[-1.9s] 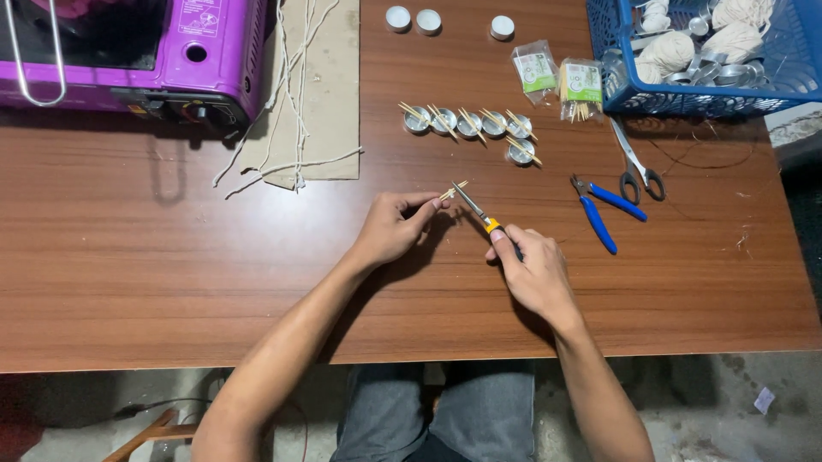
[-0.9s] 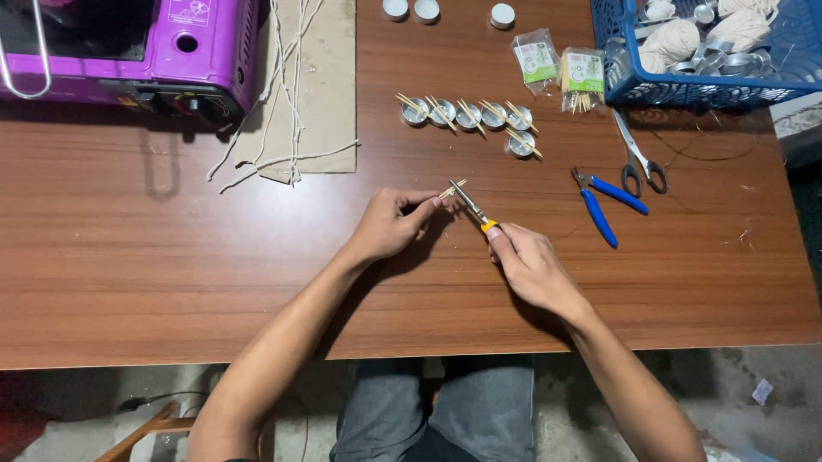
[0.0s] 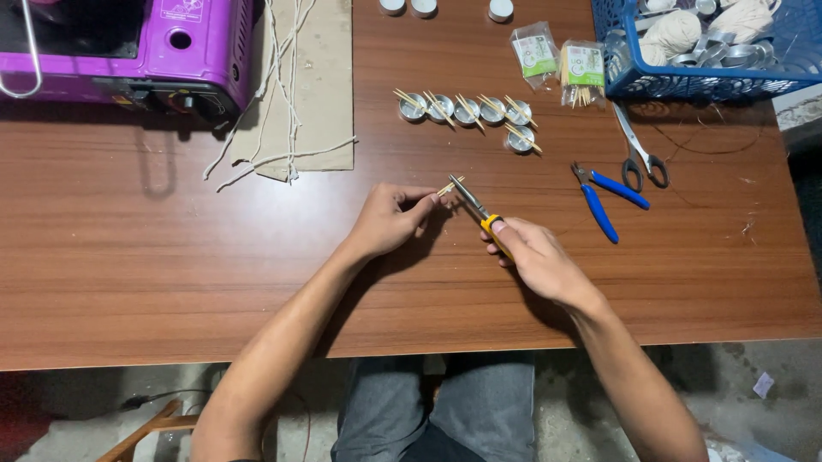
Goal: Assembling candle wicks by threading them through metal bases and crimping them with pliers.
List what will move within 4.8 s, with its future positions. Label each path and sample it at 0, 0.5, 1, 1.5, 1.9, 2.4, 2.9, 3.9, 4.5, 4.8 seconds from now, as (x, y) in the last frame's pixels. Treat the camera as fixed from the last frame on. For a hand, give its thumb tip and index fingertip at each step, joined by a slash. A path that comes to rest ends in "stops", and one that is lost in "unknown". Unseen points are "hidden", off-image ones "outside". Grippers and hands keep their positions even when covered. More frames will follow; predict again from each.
yellow and black needle-nose pliers: (489, 222) (485, 223) (498, 222) (543, 194) (520, 219) (516, 224) stops
toothpick pair clamping a wick: (448, 189) (449, 190) (446, 188) (448, 205) (453, 219) stops
left hand: (432, 200)/(445, 192) (434, 199)/(448, 192) (431, 195)/(445, 190) (432, 210)/(444, 205) (437, 221)/(449, 218) (436, 228)/(450, 223) stops
right hand: (496, 225)/(483, 244) (492, 223)/(484, 250) (508, 229)/(515, 251) (539, 209)/(541, 220) (509, 241)/(536, 232) (505, 243)/(532, 239) stops

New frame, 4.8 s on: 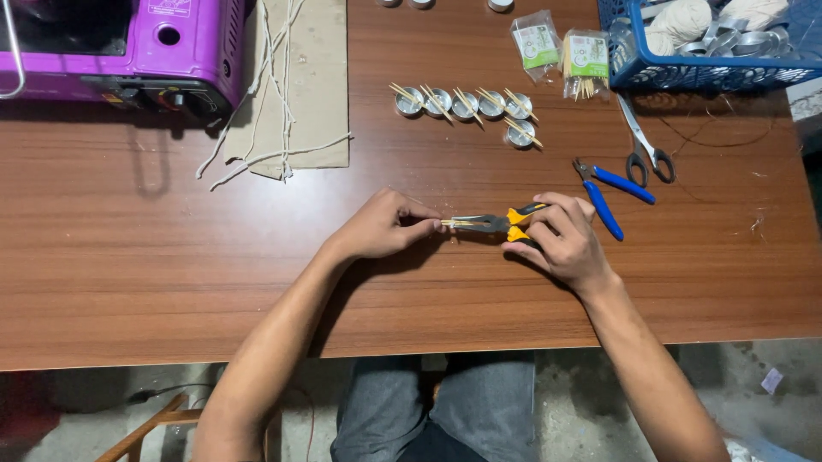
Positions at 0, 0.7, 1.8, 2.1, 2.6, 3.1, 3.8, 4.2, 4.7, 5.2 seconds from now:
yellow and black needle-nose pliers: (514, 225) (512, 227) (516, 231) (516, 230) (515, 223) (519, 217) (584, 165) stops
toothpick pair clamping a wick: (452, 223) (452, 227) (456, 229) (455, 229) (455, 222) (453, 213) (449, 201) (452, 206) stops
left hand: (439, 226)/(453, 221) (439, 229)/(456, 224) (443, 231)/(459, 225) (439, 231)/(455, 225) (440, 222)/(454, 219) (435, 217)/(451, 210) (432, 202)/(442, 214) (430, 207)/(442, 212) stops
right hand: (501, 244)/(534, 241) (503, 239)/(517, 205) (511, 230)/(523, 213) (510, 230)/(522, 213) (511, 226)/(532, 228) (506, 222)/(538, 231) (575, 183)/(593, 181) (477, 206)/(463, 197) (462, 210)/(450, 206) (461, 208)/(456, 211)

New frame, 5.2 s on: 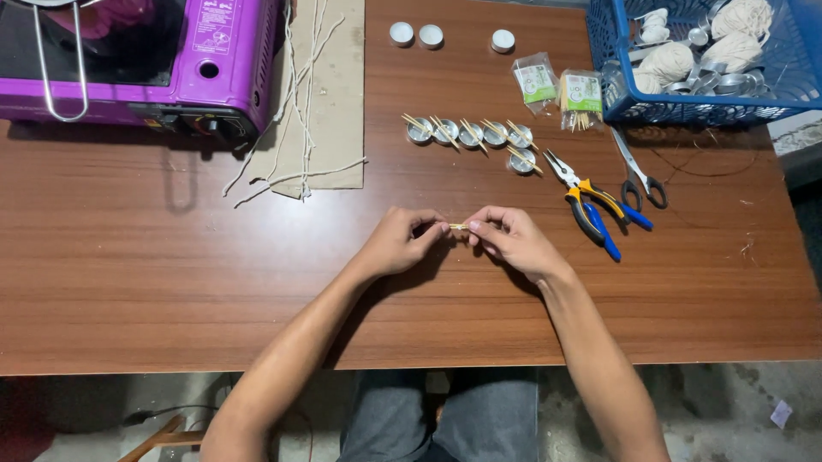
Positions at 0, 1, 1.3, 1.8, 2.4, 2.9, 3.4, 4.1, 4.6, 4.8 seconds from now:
toothpick pair clamping a wick: (457, 227) (458, 226) (457, 226) (460, 228) (465, 223) (457, 207) (458, 208) (448, 196) stops
left hand: (446, 225)/(452, 230) (446, 226)/(451, 229) (445, 224)/(451, 228) (448, 229)/(452, 232) (447, 222)/(440, 236) (438, 208)/(426, 225) (438, 209)/(427, 225) (426, 198)/(423, 220) stops
right hand: (470, 226)/(465, 229) (465, 231)/(460, 225) (467, 230)/(460, 225) (473, 229)/(466, 227) (476, 225)/(469, 212) (676, 47)/(682, 71) (687, 66)/(689, 90) (513, 177)/(511, 172) (505, 175)/(501, 168) (508, 171)/(505, 166)

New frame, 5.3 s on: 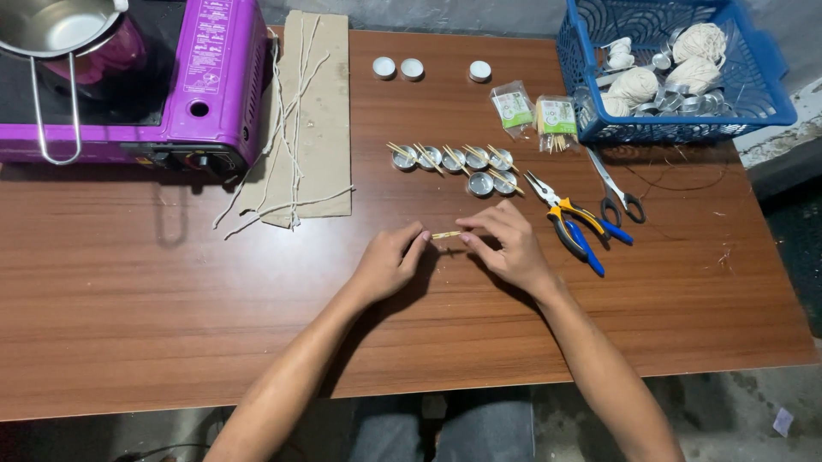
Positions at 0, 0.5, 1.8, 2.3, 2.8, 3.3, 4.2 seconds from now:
yellow and black needle-nose pliers: (561, 208) (561, 208) (561, 208) (561, 208) (561, 208) (588, 210) (569, 206)
toothpick pair clamping a wick: (444, 235) (447, 236) (479, 179) stops
blue-handled wire cutters: (592, 234) (592, 234) (592, 234) (592, 234) (592, 234) (597, 224) (607, 208)
left hand: (427, 236)/(421, 252) (429, 238)/(425, 250) (429, 237)/(430, 238) (426, 236)/(431, 237) (392, 238)/(400, 255) (394, 243)/(407, 258) (396, 243)/(407, 256)
right hand: (462, 234)/(457, 227) (462, 235)/(461, 233) (495, 195)/(499, 193) (505, 197)/(508, 196) (594, 220)/(602, 209) (578, 233)/(605, 216) (542, 224)/(582, 218)

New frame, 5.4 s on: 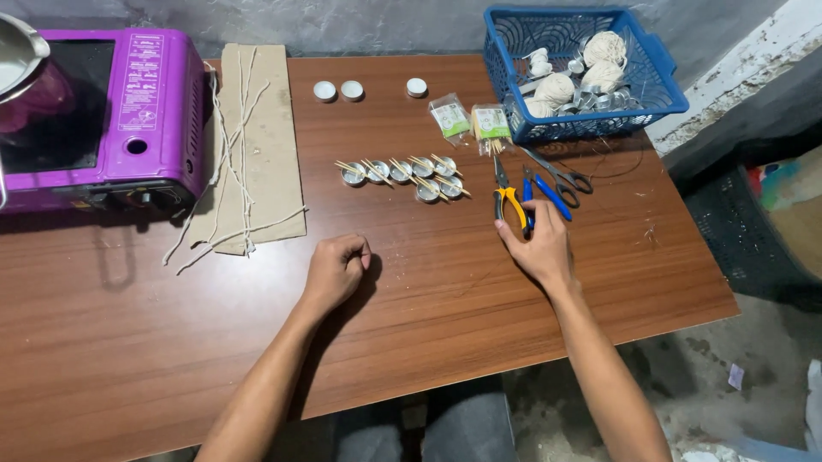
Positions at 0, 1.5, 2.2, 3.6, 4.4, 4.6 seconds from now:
black-handled scissors: (556, 173) (617, 190) (522, 223) (406, 256) stops
length of white wick string: (243, 232) (243, 232) (243, 232) (329, 234) (330, 251) (330, 251)
left hand: (353, 255)/(365, 268) (348, 263)/(361, 268) (337, 244)/(352, 247) (348, 223)/(346, 223) (365, 231)/(364, 230) (366, 232)/(366, 231)
right hand: (496, 224)/(524, 208) (647, 196)/(653, 203) (484, 254)/(490, 243) (397, 279)/(420, 291) (393, 285)/(418, 295) (391, 286)/(417, 295)

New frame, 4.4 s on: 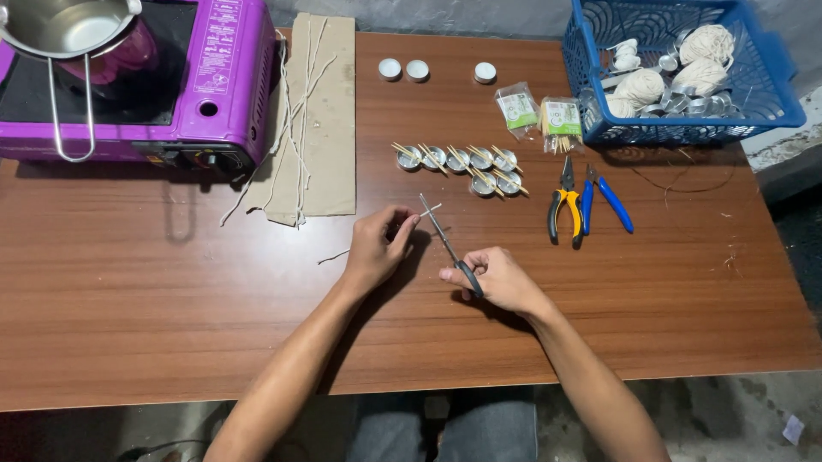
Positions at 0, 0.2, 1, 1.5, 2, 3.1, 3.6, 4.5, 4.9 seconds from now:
black-handled scissors: (452, 254) (452, 254) (453, 257) (453, 254) (456, 251) (482, 238) (490, 238) (658, 235) (646, 225)
length of white wick string: (380, 235) (380, 234) (380, 236) (382, 238) (355, 251) (283, 233) (291, 221) stops
short piece of white wick: hidden hidden hidden hidden (360, 215) hidden hidden (417, 226) (420, 228)
left hand: (417, 219)/(416, 218) (418, 220)/(418, 219) (419, 224)/(418, 224) (420, 225)/(419, 225) (418, 222)/(415, 224) (357, 213)/(366, 202) (370, 205)/(362, 206) (413, 228)/(409, 229) (417, 230)/(412, 231)
right hand: (438, 278)/(462, 292) (437, 279)/(461, 292) (435, 281)/(468, 300) (438, 272)/(467, 300) (438, 271)/(467, 293) (482, 267)/(501, 248) (493, 265)/(513, 247) (658, 258)/(679, 256) (636, 247)/(661, 240)

